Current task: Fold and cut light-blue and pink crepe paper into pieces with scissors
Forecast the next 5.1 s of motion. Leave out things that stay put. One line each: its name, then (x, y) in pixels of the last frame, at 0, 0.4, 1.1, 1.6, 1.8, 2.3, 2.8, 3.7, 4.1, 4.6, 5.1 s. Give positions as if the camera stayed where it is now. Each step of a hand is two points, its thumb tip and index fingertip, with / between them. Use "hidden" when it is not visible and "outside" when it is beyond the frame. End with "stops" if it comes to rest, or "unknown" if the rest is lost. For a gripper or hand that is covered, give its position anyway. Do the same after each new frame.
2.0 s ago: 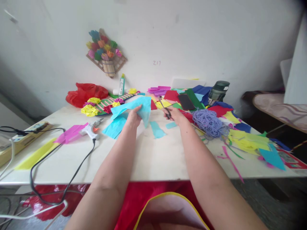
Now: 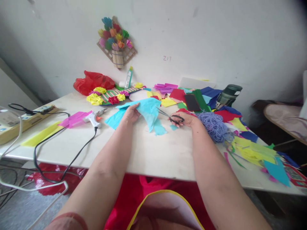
black-handled scissors: (171, 118) (169, 118) (165, 119) (164, 120) (164, 120) (164, 121) (164, 120) (163, 120) stops
right hand: (170, 118)/(169, 121) (170, 121)/(169, 123) (164, 123)/(165, 124) stops

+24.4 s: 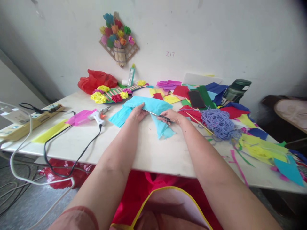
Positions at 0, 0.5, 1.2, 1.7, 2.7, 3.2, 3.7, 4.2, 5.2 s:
black-handled scissors: (158, 116) (158, 116) (158, 116) (158, 115) (158, 116) (161, 121) (168, 118) (174, 118) (177, 120)
light-blue paper strip scrap: hidden hidden hidden hidden hidden (161, 128) (161, 128) (169, 116) hidden
left hand: (144, 103)/(145, 101) (144, 103)/(145, 100) (145, 103)/(145, 101) (145, 103)/(146, 102) (145, 103)/(145, 101) (142, 100)/(141, 98) (136, 99)/(138, 96) (137, 98)/(139, 96) (144, 101)/(145, 99)
right hand: (157, 120)/(162, 121) (157, 120)/(162, 121) (157, 120)/(162, 121) (156, 120)/(163, 120) (157, 121)/(160, 121) (161, 126)/(162, 125) (164, 123)/(171, 124) (173, 123)/(176, 122) (168, 104)/(172, 106)

